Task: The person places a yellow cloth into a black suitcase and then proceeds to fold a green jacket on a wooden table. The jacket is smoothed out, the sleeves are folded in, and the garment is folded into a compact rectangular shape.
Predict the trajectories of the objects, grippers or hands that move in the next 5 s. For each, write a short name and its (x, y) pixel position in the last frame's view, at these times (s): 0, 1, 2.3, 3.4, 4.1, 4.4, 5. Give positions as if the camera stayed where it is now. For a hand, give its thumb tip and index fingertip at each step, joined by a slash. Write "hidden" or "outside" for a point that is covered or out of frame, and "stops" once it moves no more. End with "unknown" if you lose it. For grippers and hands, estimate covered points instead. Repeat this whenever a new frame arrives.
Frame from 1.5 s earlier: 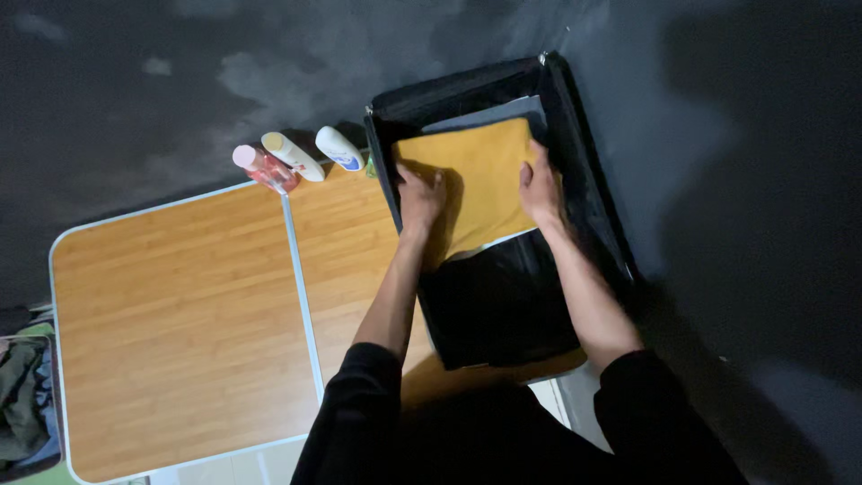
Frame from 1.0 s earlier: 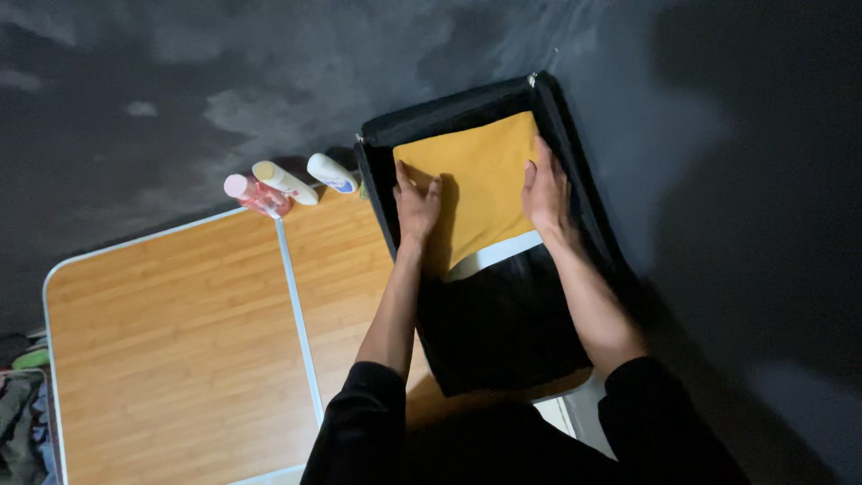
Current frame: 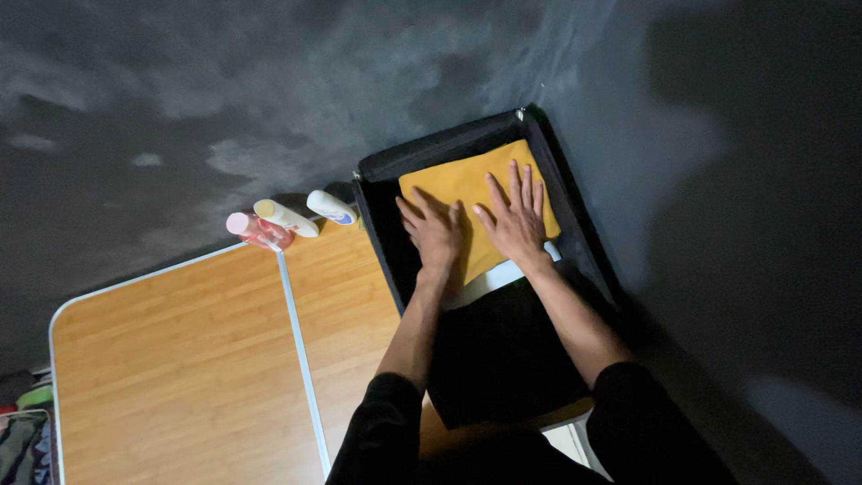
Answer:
left hand: (458, 206)/(412, 190) (482, 203)/(459, 180) (492, 244)/(478, 216) (480, 258)/(478, 227) (486, 273)/(485, 245) (484, 271)/(490, 245) (454, 235)/(419, 228)
right hand: (477, 211)/(491, 174) (484, 194)/(497, 159) (510, 196)/(515, 173) (524, 257)/(526, 261) (515, 258)/(519, 267) (520, 257)/(521, 267) (551, 235)/(546, 250)

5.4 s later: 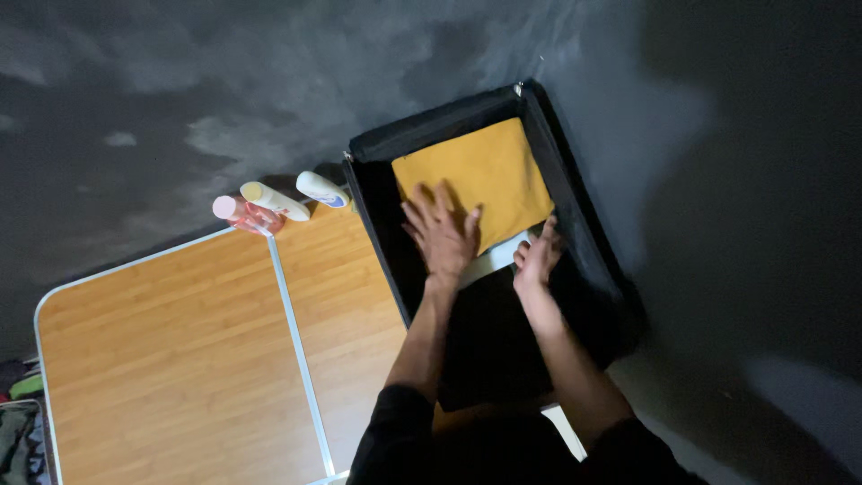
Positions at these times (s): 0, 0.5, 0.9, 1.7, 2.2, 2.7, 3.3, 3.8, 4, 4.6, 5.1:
left hand: (479, 213)/(438, 186) (506, 225)/(491, 190) (488, 200)/(475, 175) (499, 200)/(486, 165) (492, 198)/(490, 165) (477, 179)/(448, 152) (466, 190)/(429, 168) (468, 188)/(428, 169) (469, 189)/(429, 166) (465, 187)/(427, 164) (484, 211)/(460, 184)
right hand: (551, 225)/(544, 231) (492, 179)/(502, 147) (499, 179)/(509, 147) (485, 166)/(482, 134) (485, 163)/(487, 131) (486, 164)/(488, 133) (481, 208)/(494, 171) (483, 198)/(491, 161) (485, 188)/(495, 150) (482, 189)/(495, 151) (490, 206)/(496, 174)

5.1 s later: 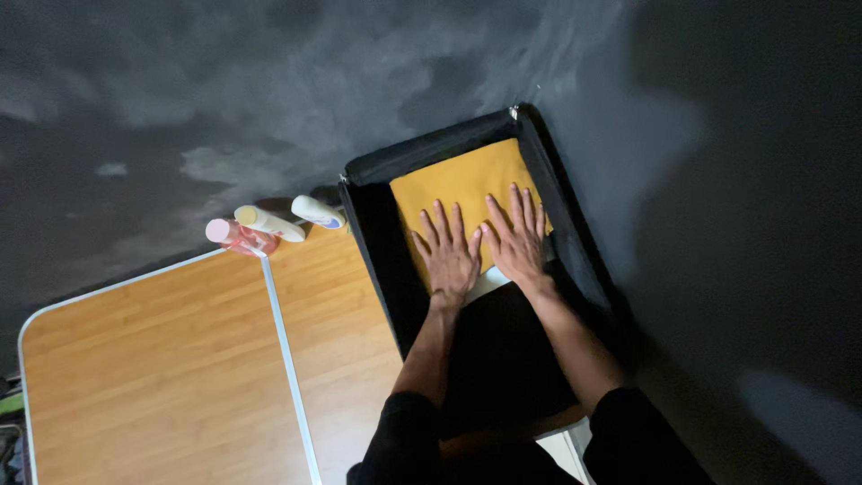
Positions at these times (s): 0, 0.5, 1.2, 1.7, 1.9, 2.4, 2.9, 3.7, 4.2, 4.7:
left hand: (478, 232)/(455, 205) (467, 250)/(434, 226) (440, 267)/(439, 246) (440, 268)/(439, 253) (436, 275)/(423, 252) (398, 247)/(407, 249) (339, 319)/(331, 305) (286, 404)/(285, 390) (285, 407)/(285, 392) (275, 418)/(255, 397)
right hand: (484, 227)/(490, 195) (486, 221)/(491, 192) (484, 223)/(489, 194) (483, 226)/(488, 196) (484, 224)/(491, 194) (491, 237)/(504, 210) (421, 283)/(426, 262) (337, 391)/(343, 366) (334, 395)/(347, 364) (304, 402)/(311, 365)

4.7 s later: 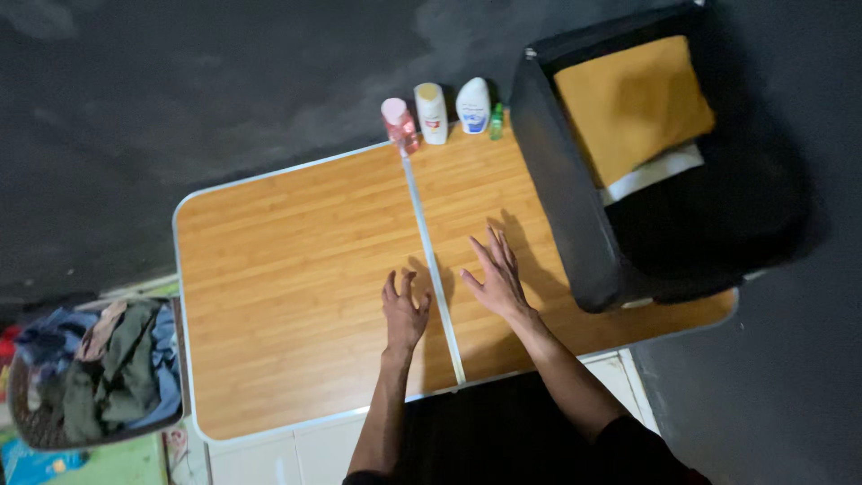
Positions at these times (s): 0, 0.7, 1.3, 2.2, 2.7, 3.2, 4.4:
green jacket: (113, 375) (113, 375) (113, 375) (113, 375) (260, 353) (236, 360) (319, 278)
left hand: (428, 293)/(411, 272) (380, 338)/(365, 324) (308, 389)/(289, 380) (260, 397)/(227, 403) (220, 397)/(220, 385) (264, 392)/(255, 378) (294, 322)/(285, 317)
right hand: (463, 273)/(473, 236) (407, 306)/(400, 272) (341, 337)/(326, 306) (288, 360)/(277, 345) (276, 375)/(258, 353) (240, 373)/(236, 340) (374, 251)/(381, 235)

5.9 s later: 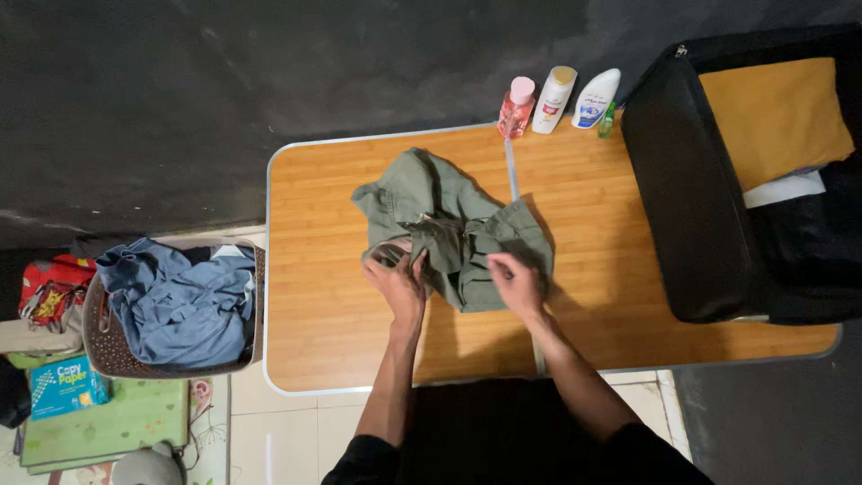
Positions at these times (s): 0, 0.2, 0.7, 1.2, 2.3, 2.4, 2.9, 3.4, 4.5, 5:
green jacket: (455, 232) (456, 229) (447, 233) (448, 238) (449, 241) (442, 245) (449, 243) stops
left hand: (422, 257)/(412, 250) (412, 251)/(403, 243) (354, 208)/(349, 226) (377, 238)/(374, 235) (381, 250)/(382, 247) (364, 256)/(364, 255) (421, 262)/(423, 251) (415, 260)/(408, 248) (424, 254)/(422, 249) (428, 252)/(424, 242)
right hand: (490, 265)/(489, 257) (443, 293)/(446, 274) (466, 307)/(461, 302) (460, 283)/(462, 280) (485, 269)/(485, 265) (499, 271)/(501, 267) (448, 262)/(449, 252) (457, 262)/(449, 252) (462, 255)/(461, 246) (463, 277)/(454, 267)

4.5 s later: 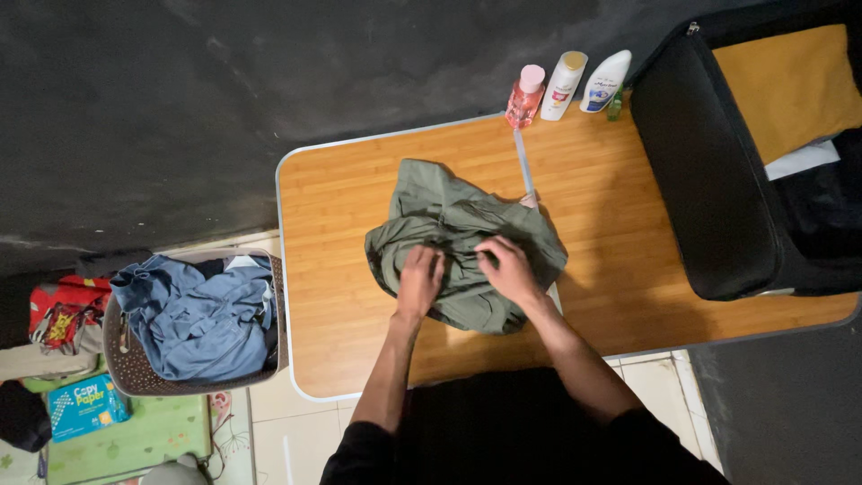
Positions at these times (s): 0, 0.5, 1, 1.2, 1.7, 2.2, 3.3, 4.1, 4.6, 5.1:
left hand: (439, 259)/(437, 254) (443, 257)/(438, 247) (456, 287)/(453, 281) (463, 300)/(457, 275) (467, 285)/(454, 281) (472, 270)/(462, 269) (445, 300)/(440, 293) (405, 322)/(408, 285) (428, 305)/(420, 287) (398, 289)/(398, 289)
right hand: (477, 257)/(475, 248) (479, 279)/(470, 270) (494, 278)/(488, 267) (511, 280)/(502, 269) (479, 277)/(480, 271) (500, 285)/(502, 283) (467, 271)/(473, 270) (484, 252)/(484, 256) (458, 301)/(459, 291) (474, 290)/(477, 281)

